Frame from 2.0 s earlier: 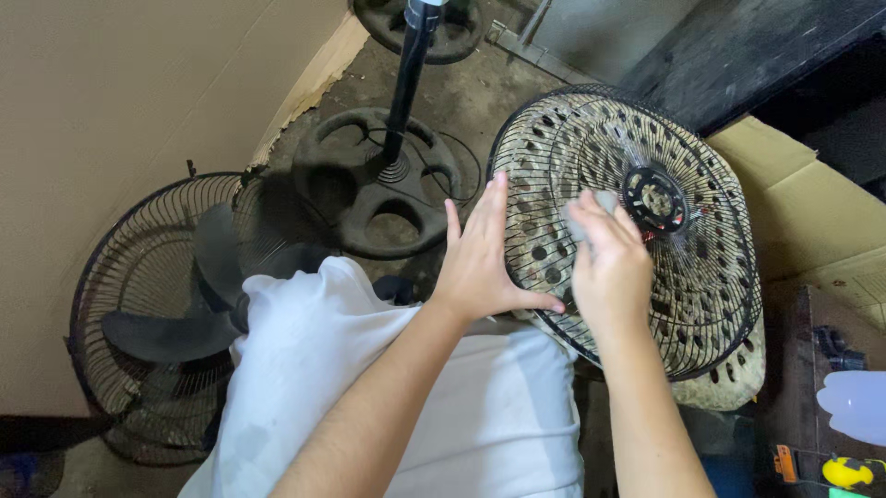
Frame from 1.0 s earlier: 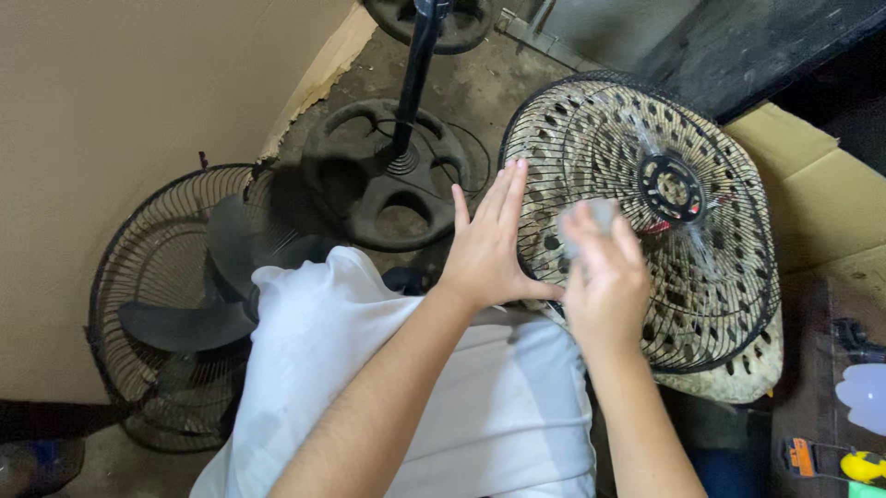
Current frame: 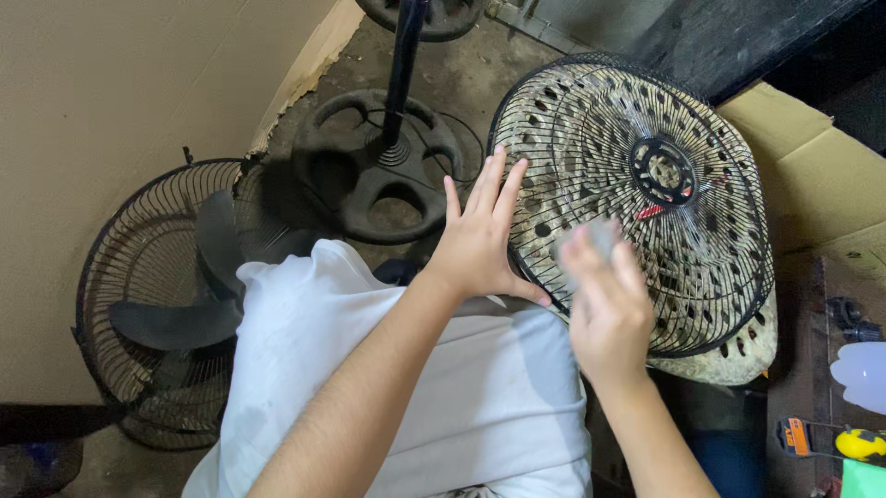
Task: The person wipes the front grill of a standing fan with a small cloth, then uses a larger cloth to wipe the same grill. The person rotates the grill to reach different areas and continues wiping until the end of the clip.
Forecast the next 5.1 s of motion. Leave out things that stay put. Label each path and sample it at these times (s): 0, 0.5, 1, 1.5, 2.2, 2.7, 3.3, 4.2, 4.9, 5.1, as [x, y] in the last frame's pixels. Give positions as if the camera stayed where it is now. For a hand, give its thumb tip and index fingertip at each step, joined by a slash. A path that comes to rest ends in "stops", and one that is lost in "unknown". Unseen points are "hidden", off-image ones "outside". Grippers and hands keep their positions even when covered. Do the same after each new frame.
black wire front fan grill: [637, 203] [642, 201] [635, 197] [632, 196] [630, 197] [638, 212] [641, 194] [651, 203] [659, 199] [664, 199]
small grey cloth: [587, 245] [561, 249] [609, 237] [633, 213] [631, 201] [695, 283] [689, 256] [614, 222] [602, 181] [626, 229]
left hand: [546, 308]/[518, 159] [517, 230]/[523, 155] [540, 229]/[515, 155] [545, 234]/[513, 156] [546, 235]/[513, 159] [601, 313]/[546, 234] [629, 344]/[591, 273] [566, 313]/[560, 266] [585, 305]/[538, 212] [577, 298]/[539, 219]
right hand: [583, 278]/[566, 249] [542, 278]/[530, 260] [623, 268]/[602, 234] [644, 233]/[628, 202] [630, 221]/[620, 192] [712, 293]/[724, 260] [659, 269]/[673, 244] [696, 278]/[684, 227] [584, 193]/[588, 144] [553, 240]/[542, 197]

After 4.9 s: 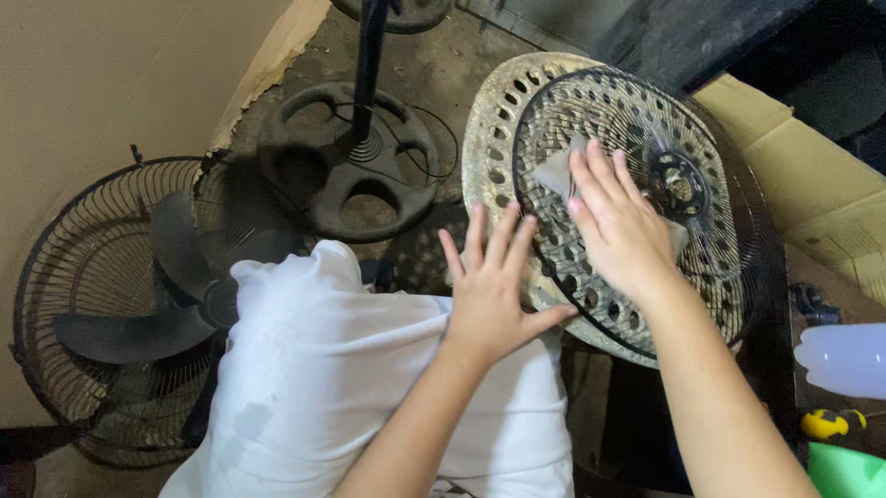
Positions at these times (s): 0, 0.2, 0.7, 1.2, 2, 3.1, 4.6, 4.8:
black wire front fan grill: [647, 208] [651, 207] [655, 218] [659, 219] [657, 218] [620, 214] [613, 201] [610, 199]
small grey cloth: [588, 187] [612, 235] [605, 192] [632, 226] [656, 199] [611, 224] [595, 187] [616, 184]
left hand: [574, 315]/[525, 221] [565, 307]/[526, 227] [563, 300]/[531, 231] [557, 296]/[528, 238] [564, 300]/[534, 235] [584, 342]/[518, 254] [576, 337]/[496, 222] [580, 340]/[514, 222]
right hand: [571, 200]/[574, 150] [540, 248]/[529, 204] [606, 200]/[611, 163] [558, 245]/[559, 192] [626, 222]/[664, 191] [630, 248]/[624, 215] [602, 207]/[602, 169] [624, 199]/[631, 151]

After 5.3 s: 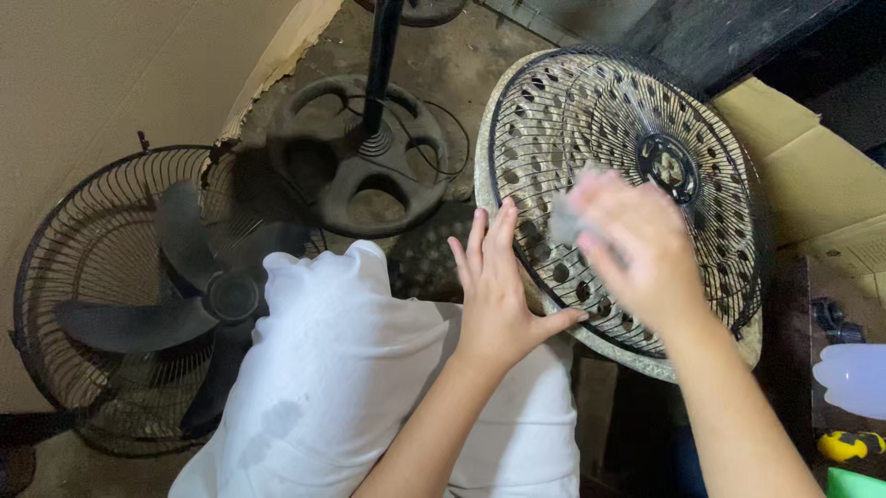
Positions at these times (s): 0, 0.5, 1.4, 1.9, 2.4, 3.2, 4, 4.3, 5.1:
black wire front fan grill: [634, 196] [641, 200] [633, 198] [630, 196] [631, 204] [624, 202] [621, 201] [625, 204] [651, 225]
small grey cloth: [570, 217] [549, 205] [535, 172] [509, 183] [589, 82] [617, 138] [575, 152] [608, 169] [636, 218]
left hand: [584, 320]/[509, 214] [577, 317]/[496, 211] [589, 326]/[491, 209] [589, 322]/[508, 216] [590, 325]/[507, 217] [588, 322]/[503, 215] [584, 319]/[504, 212] [583, 324]/[499, 212] [591, 335]/[555, 195]
right hand: [582, 236]/[575, 190] [540, 270]/[517, 224] [559, 180]/[541, 152] [520, 209]/[503, 192] [586, 94]/[583, 61] [605, 172]/[589, 138] [561, 207]/[534, 178] [611, 206]/[588, 171] [618, 244]/[634, 211]

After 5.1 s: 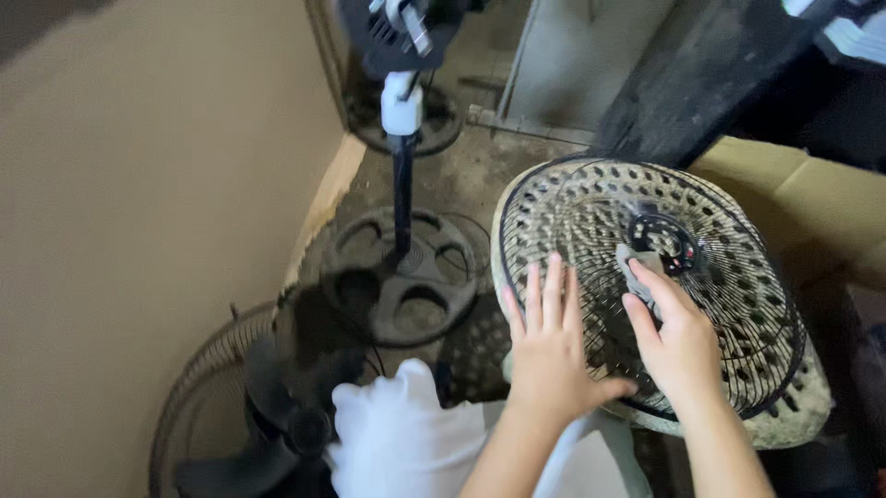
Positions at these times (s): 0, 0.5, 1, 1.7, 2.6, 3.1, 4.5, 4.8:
small grey cloth: [638, 270] [547, 243] [512, 244] [482, 237] [491, 204] [542, 230] hidden hidden
left hand: [628, 387]/[558, 268] [628, 388]/[609, 290] [626, 390]/[609, 296] [631, 345]/[608, 281] [597, 300]/[531, 217] [596, 295]/[519, 208] [593, 299]/[530, 218] [594, 296]/[529, 216]
right hand: [630, 297]/[635, 264] [554, 255]/[535, 230] [518, 249]/[500, 244] [488, 241]/[475, 237] [501, 201]/[490, 202] [556, 233]/[539, 218] [513, 200]/[501, 200] [553, 186]/[549, 184]

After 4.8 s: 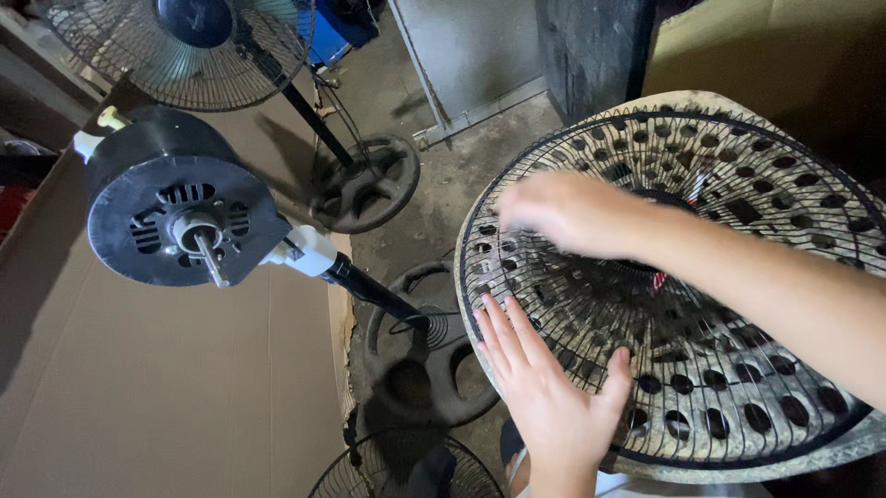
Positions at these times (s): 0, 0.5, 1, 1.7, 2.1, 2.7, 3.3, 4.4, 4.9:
black wire front fan grill: [664, 274] [670, 275] [667, 276] [655, 276] [642, 280] [632, 276] [647, 318] stops
small grey cloth: hidden hidden [628, 337] [563, 181] [632, 315] outside outside stops
left hand: [625, 347]/[501, 300] [622, 345]/[499, 301] [624, 352]/[490, 299] [606, 346]/[493, 298] [575, 344]/[485, 302] [549, 344]/[495, 304] [691, 332]/[640, 266] unknown
right hand: [514, 228]/[510, 226] [533, 223]/[509, 210] [644, 326]/[603, 327] [544, 224]/[535, 219] [635, 365]/[609, 344] [871, 281]/[869, 233] unknown

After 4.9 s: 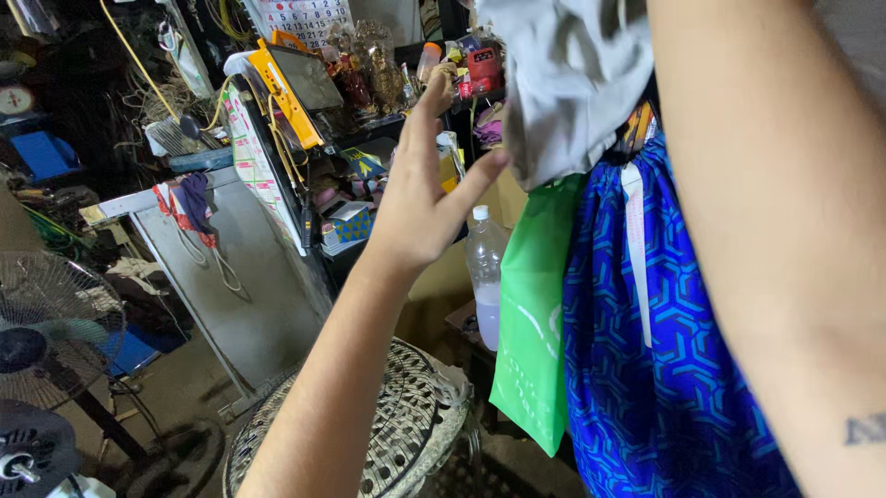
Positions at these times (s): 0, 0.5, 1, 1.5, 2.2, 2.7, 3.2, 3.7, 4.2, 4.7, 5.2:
large light grey cloth: [570, 83] [354, 171] [413, 427] [414, 415] [418, 459] [412, 463] [427, 472] [416, 469] [446, 459] [444, 471] [442, 458]
left hand: [500, 161]/[432, 71] [388, 208]/[363, 167] [374, 494]/[368, 432] [333, 433]/[304, 410] [329, 438]/[295, 414] [326, 435]/[292, 414] [324, 435]/[288, 416] [318, 429]/[280, 417] [324, 429]/[279, 418] [331, 433]/[293, 417] [330, 432]/[292, 418]
right hand: outside [255, 86]/[272, 63] [430, 308]/[428, 292] [387, 315]/[392, 317] [329, 426]/[337, 418] [329, 416]/[330, 413] [372, 379]/[383, 378] [320, 414]/[327, 417] [395, 430]/[407, 429] [352, 417]/[355, 410] [365, 405]/[357, 406]

